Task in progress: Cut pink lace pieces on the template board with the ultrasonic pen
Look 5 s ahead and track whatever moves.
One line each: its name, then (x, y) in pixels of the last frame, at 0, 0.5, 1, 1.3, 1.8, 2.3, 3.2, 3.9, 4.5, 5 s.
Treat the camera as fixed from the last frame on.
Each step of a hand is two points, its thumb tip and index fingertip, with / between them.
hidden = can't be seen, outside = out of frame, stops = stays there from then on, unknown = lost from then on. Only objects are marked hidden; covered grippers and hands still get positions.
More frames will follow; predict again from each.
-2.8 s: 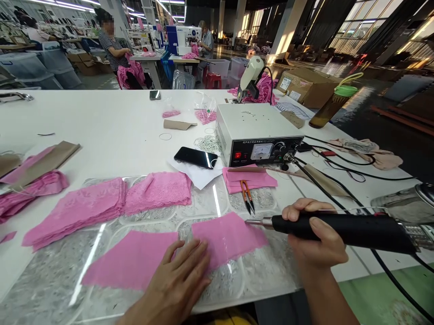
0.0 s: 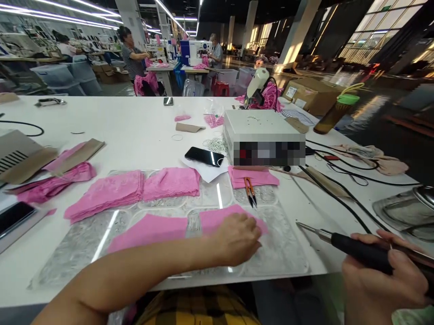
pink lined lace piece: (224, 218) (220, 219) (168, 236) (162, 235) (140, 251) (145, 234) hidden hidden hidden hidden
pink lace piece: hidden hidden hidden hidden hidden hidden (146, 193) (151, 190) (130, 249) (133, 246)
left hand: (258, 245)/(251, 239) (254, 229)/(255, 227) (140, 232)/(141, 235) (134, 235)/(137, 235) (107, 257)/(119, 245) (117, 227)/(118, 235) (150, 194)/(153, 186) (147, 194)/(152, 195) (131, 226)/(134, 228) (159, 202)/(159, 196)

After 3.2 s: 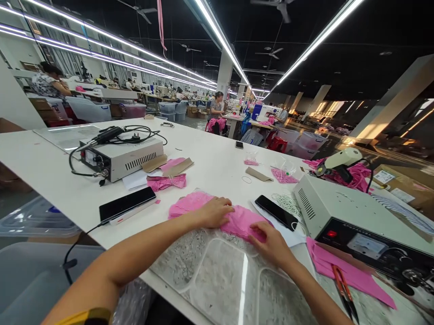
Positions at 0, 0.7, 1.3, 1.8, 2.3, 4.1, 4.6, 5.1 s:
pink lace piece: (241, 221) (247, 221) (224, 270) stops
pink lace piece: hidden hidden hidden (242, 219) (243, 220) (247, 221) (244, 218) (252, 222)
left hand: (228, 219)/(232, 213) (230, 220)/(232, 222) (213, 243)/(213, 246) (229, 231)/(229, 224) unknown
right hand: (251, 232)/(250, 229) (263, 235)/(257, 234) (245, 246)/(239, 245) (249, 238)/(243, 236) (249, 238)/(243, 236) (237, 232)/(236, 235) (241, 225)/(241, 230) (253, 211)/(252, 212)

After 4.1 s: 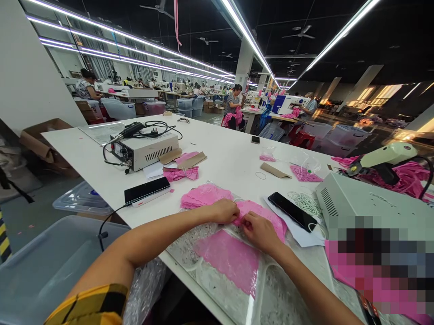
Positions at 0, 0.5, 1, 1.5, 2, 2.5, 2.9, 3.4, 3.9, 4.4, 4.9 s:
pink lace piece: (256, 215) (253, 212) (264, 217) (343, 274) outside outside stops
right hand: (245, 226)/(243, 228) (249, 218)/(249, 224) (262, 206)/(262, 207) (357, 278)/(355, 291) (382, 317)/outside (368, 300)/(374, 313) (409, 314)/outside (395, 307)/outside (397, 308)/outside (396, 306)/outside (383, 304)/(384, 320)

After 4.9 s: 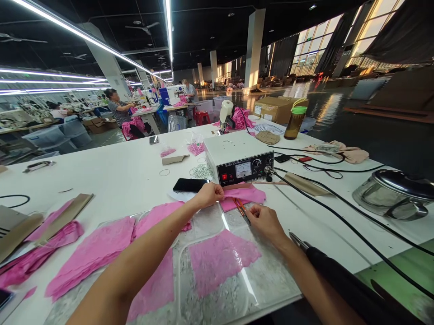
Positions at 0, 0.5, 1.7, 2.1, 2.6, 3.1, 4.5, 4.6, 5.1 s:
pink mesh lining piece: (241, 193) (238, 198) (220, 243) (218, 247) (223, 252) (224, 254) (205, 250) stops
left hand: (226, 196)/(225, 192) (224, 209)/(223, 210) (201, 264)/(203, 273) (203, 268)/(201, 282) (204, 275)/(205, 285) (206, 280)/(203, 294) (246, 250)/(252, 256) (246, 249)/(252, 256) (251, 251)/(253, 253)
right hand: (247, 211)/(251, 219) (242, 208)/(243, 204) (251, 244)/(242, 243) (254, 245)/(243, 244) (257, 248)/(249, 248) (262, 251)/(252, 251) (264, 248)/(256, 246) stops

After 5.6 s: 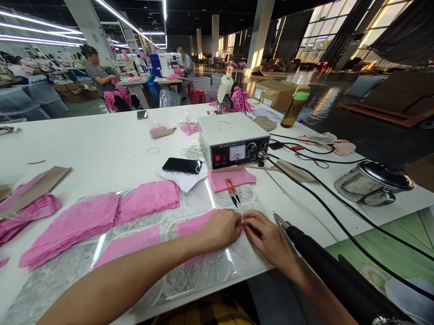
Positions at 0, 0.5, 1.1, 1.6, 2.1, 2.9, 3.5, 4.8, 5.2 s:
pink mesh lining piece: (192, 227) (192, 226) (203, 248) (203, 248) (203, 251) (204, 250) (197, 248) stops
pink mesh lining piece: hidden hidden (193, 226) (191, 226) (193, 226) (192, 226) (192, 227) (134, 260) (129, 262)
left hand: (235, 226)/(238, 232) (236, 227)/(238, 232) (234, 224)/(237, 231) (233, 224)/(237, 232) (236, 228)/(240, 233) (233, 226)/(241, 231) (231, 225)/(237, 230) (99, 270)/(104, 274) (89, 287)/(100, 285)
right hand: (248, 224)/(243, 228) (249, 226)/(244, 229) (245, 227)/(243, 231) (240, 224)/(240, 230) (241, 223)/(239, 229) (243, 225)/(242, 231) (244, 225)/(245, 230) (171, 235)/(171, 235) (165, 232)/(167, 238)

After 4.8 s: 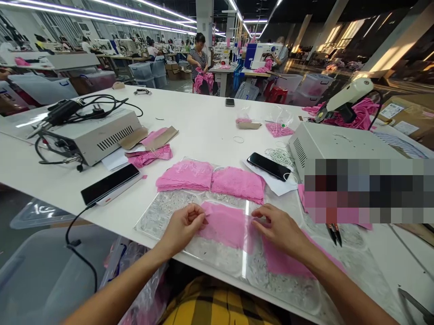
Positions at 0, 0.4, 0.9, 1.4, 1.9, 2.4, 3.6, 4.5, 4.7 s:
pink mesh lining piece: (292, 262) (292, 262) (292, 262) (292, 262) (292, 262) (292, 262) (302, 247) (305, 253) (307, 254)
pink mesh lining piece: (227, 223) (222, 222) (216, 223) (217, 223) (216, 226) (219, 224) (219, 217) stops
left hand: (209, 215)/(205, 219) (196, 222)/(199, 224) (187, 223)/(190, 227) (187, 221)/(189, 225) (187, 224)/(189, 224) (193, 224)/(199, 213) (260, 257)/(276, 258) (271, 259)/(270, 262) (271, 257)/(267, 261)
right hand: (255, 221)/(253, 220) (251, 216)/(250, 222) (249, 239)/(244, 242) (249, 235)/(246, 243) (247, 231)/(243, 235) (258, 221)/(248, 217) (360, 274)/(349, 273) (354, 281)/(345, 275) (356, 283)/(347, 277)

